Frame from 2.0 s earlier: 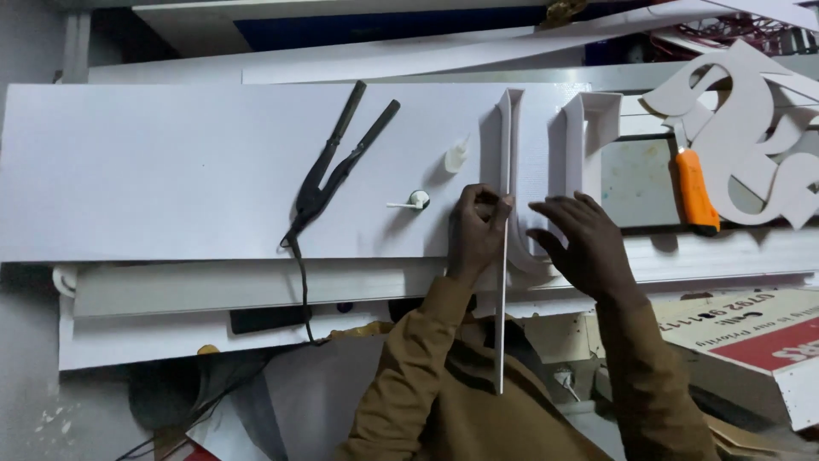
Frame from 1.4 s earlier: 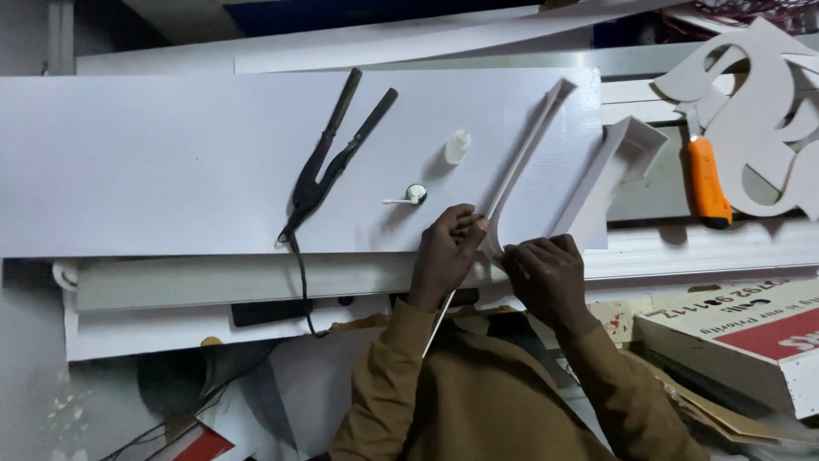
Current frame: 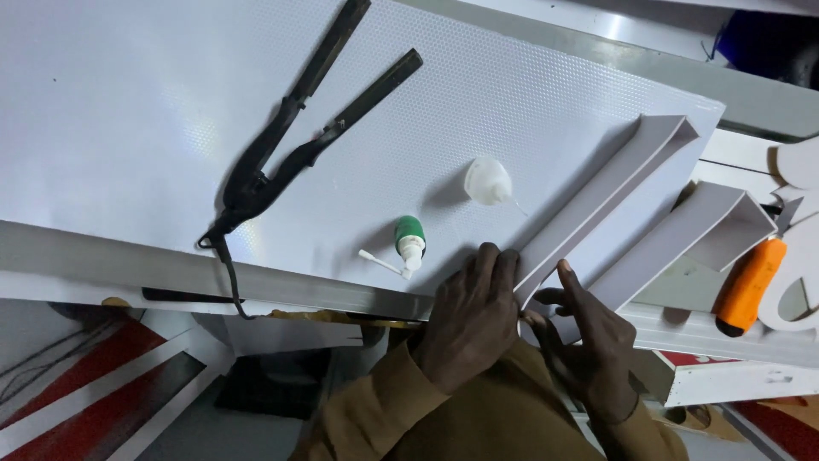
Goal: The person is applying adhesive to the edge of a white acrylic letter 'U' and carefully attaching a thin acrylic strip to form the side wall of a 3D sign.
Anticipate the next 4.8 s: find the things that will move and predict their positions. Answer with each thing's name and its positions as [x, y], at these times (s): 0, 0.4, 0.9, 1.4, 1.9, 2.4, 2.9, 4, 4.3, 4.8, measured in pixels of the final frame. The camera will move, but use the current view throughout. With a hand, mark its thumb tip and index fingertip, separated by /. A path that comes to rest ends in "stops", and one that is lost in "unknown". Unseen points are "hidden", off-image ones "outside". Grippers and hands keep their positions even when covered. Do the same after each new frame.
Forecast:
white acrylic letter U with side strip: [614, 271] [614, 273] [614, 274] [589, 318] [590, 325] [619, 295] [558, 335] [593, 330] [593, 328] [602, 320]
translucent white glue bottle: [488, 181] [488, 181] [488, 181] [488, 181] [488, 181] [419, 191] [611, 324] [498, 341] [496, 343] [499, 322]
left hand: [506, 291]/[512, 271] [518, 300]/[518, 269] [529, 284]/[516, 274] [517, 291]/[522, 275] [540, 287]/[528, 255] [529, 279]/[523, 268] [539, 290]/[531, 266] [535, 273]/[529, 258] [533, 273]/[528, 258] [530, 260]/[529, 247]
right hand: [526, 310]/[564, 265] [531, 310]/[566, 266] [527, 312]/[563, 266] [558, 263]/[584, 213] [516, 226]/[511, 184] [422, 233]/[428, 181] [597, 353]/[637, 339] [496, 343]/[499, 358] [492, 349]/[494, 361] [488, 322]/[494, 340]

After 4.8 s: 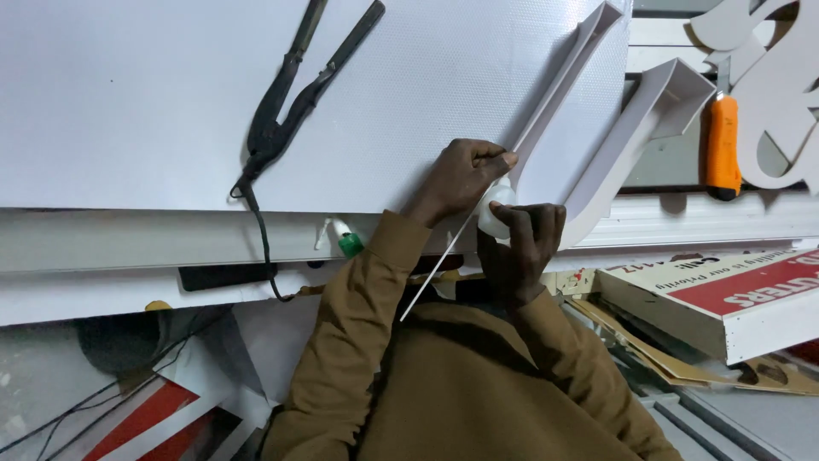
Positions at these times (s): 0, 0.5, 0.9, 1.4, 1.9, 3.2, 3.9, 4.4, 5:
white acrylic letter U with side strip: [589, 192] [587, 193] [537, 225] [574, 204] [597, 168] [576, 191] [614, 152] [612, 171] [541, 212]
translucent white glue bottle: [496, 210] [500, 200] [586, 181] [644, 144] [462, 121] [450, 100] stops
small green spray bottle: [348, 241] [348, 241] [348, 241] [348, 241] [348, 241] [329, 239] [553, 184] [541, 201] [581, 156]
right hand: [485, 204]/[494, 214] [491, 190]/[503, 200] [569, 165]/[601, 174] [621, 139]/[655, 131] [456, 144]/[463, 106] [339, 256]/[334, 248] [522, 208]/[528, 176] [529, 206]/[528, 197] [579, 147]/[572, 144]

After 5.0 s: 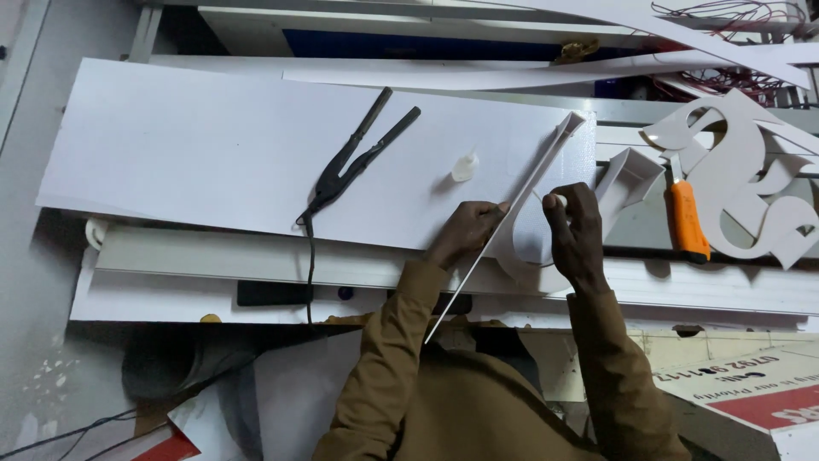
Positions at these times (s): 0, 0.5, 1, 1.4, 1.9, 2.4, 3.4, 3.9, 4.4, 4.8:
white acrylic letter U with side strip: [537, 262] [586, 225] [567, 266] [569, 247] [567, 246] [562, 225] [534, 209] [536, 217] stops
small green spray bottle: [557, 205] [486, 153] [497, 170] stops
left hand: [505, 207]/[505, 219] [505, 212]/[507, 217] [513, 213]/[518, 221] [508, 207]/[503, 202] [484, 202]/[471, 206] [476, 214]/[482, 210] [502, 194]/[483, 198] [511, 180]/[494, 182] [488, 191]/[480, 201] [486, 188]/[482, 202]
right hand: [550, 192]/[550, 197] [486, 159]/[485, 134] [549, 202]/[545, 189] [549, 189]/[554, 174] [550, 205]/[554, 195] [536, 188]/[548, 191] [530, 199]/[512, 193] [543, 215]/[522, 196] [541, 216]/[517, 198] [539, 216]/[515, 199]

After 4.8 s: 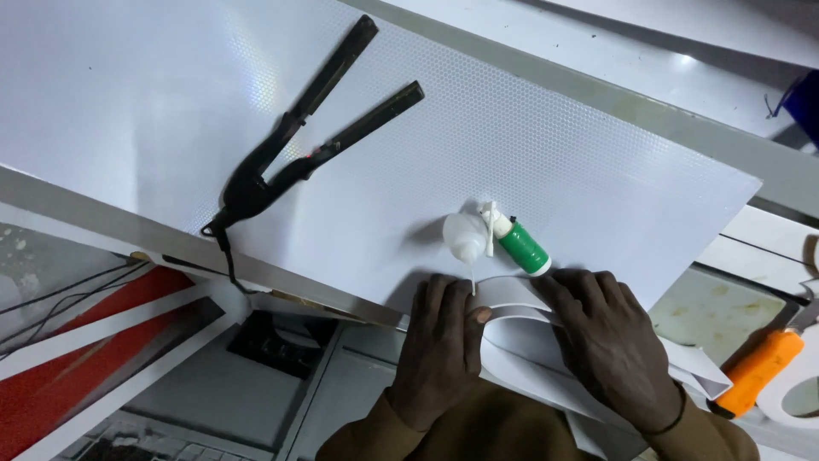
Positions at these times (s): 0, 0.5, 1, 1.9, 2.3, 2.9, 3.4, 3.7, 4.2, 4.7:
white acrylic letter U with side strip: [537, 374] [545, 370] [563, 357] [573, 381] [582, 401] [575, 396] [594, 395] [593, 390] [592, 389] [586, 390]
translucent white glue bottle: [465, 237] [465, 237] [465, 237] [465, 237] [465, 237] [502, 248] [676, 335] [671, 343] [604, 322] [605, 320]
left hand: [481, 308]/[476, 297] [495, 301]/[487, 293] [516, 288]/[509, 264] [526, 296]/[513, 273] [523, 300]/[513, 279] [532, 296]/[510, 282] [526, 300]/[519, 289] [525, 295]/[523, 289] [533, 293]/[527, 278] [536, 290]/[526, 271]
right hand: [556, 316]/[538, 274] [565, 315]/[543, 269] [582, 300]/[567, 257] [585, 304]/[570, 260] [638, 344]/[649, 299] [489, 279]/[479, 243] [645, 345]/[688, 331] [662, 369]/[678, 331] [583, 335]/[595, 308] [586, 331]/[595, 314]

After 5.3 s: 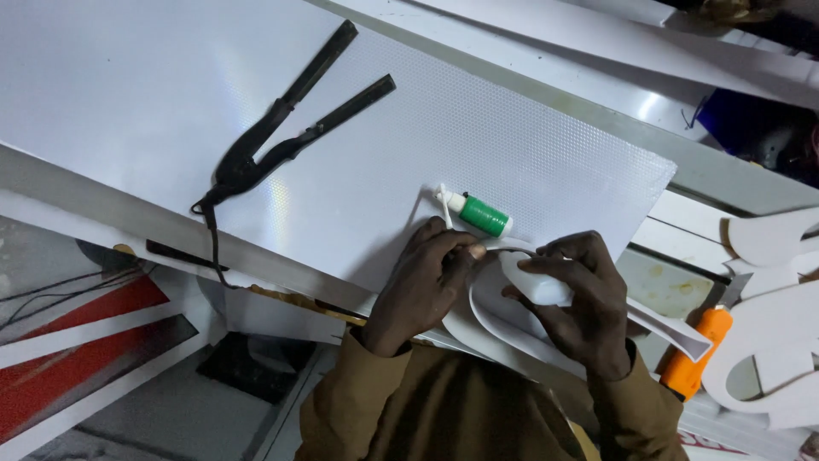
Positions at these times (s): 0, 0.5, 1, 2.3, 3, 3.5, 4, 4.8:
white acrylic letter U with side strip: [527, 343] [525, 340] [535, 338] [516, 335] [522, 370] [547, 380] [541, 364] [509, 360]
translucent white glue bottle: [537, 279] [553, 290] [639, 275] [561, 207] stops
small green spray bottle: [481, 215] [481, 215] [481, 215] [459, 207] [616, 286] [552, 261] [648, 273] [630, 299]
left hand: [477, 251]/[481, 246] [480, 254]/[480, 246] [484, 253]/[476, 260] [482, 267]/[479, 254] [490, 267]/[476, 266] [494, 266]/[481, 264] [488, 264]/[477, 257] [486, 254]/[480, 244]
right hand: [514, 287]/[527, 266] [527, 284]/[565, 276] [655, 274]/[655, 263] [460, 239]/[455, 207] [562, 284]/[596, 273] [546, 268]/[543, 271] [625, 283]/[670, 240] [554, 290]/[530, 274]

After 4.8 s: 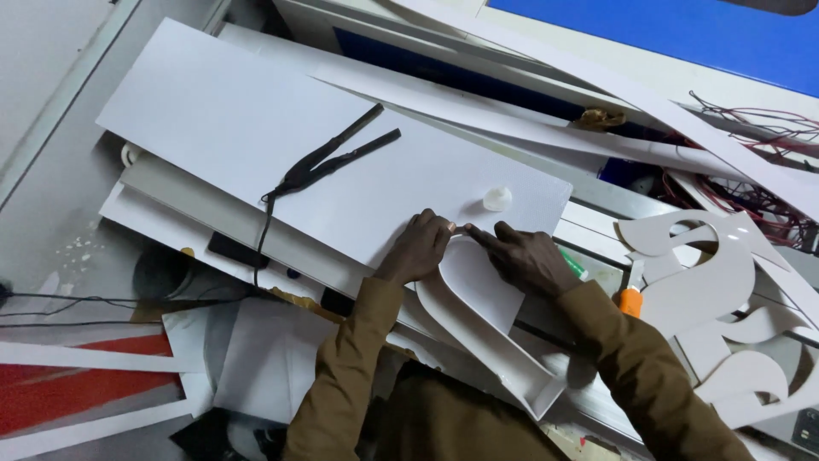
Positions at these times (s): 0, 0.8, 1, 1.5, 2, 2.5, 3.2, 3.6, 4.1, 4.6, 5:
white acrylic letter U with side strip: [467, 320] [414, 279] [412, 271] [381, 238] [422, 222] [430, 219] [433, 216] [433, 220] [430, 214] [432, 216] [429, 210]
left hand: [449, 229]/[448, 234] [455, 205]/[450, 215] [454, 204]/[450, 214] [452, 197]/[443, 209] [424, 188]/[407, 186] [421, 184]/[423, 180] [430, 176]/[430, 177] [428, 183]/[429, 180] [427, 177]/[424, 176] stops
right hand: [494, 250]/[476, 235] [474, 235]/[469, 217] [481, 219]/[480, 220] [453, 207]/[458, 212] [457, 220]/[457, 217] [446, 226]/[466, 217] [447, 231]/[470, 221] [447, 233]/[466, 223] [444, 225]/[461, 216] [448, 226]/[462, 216] [469, 225]/[470, 224]

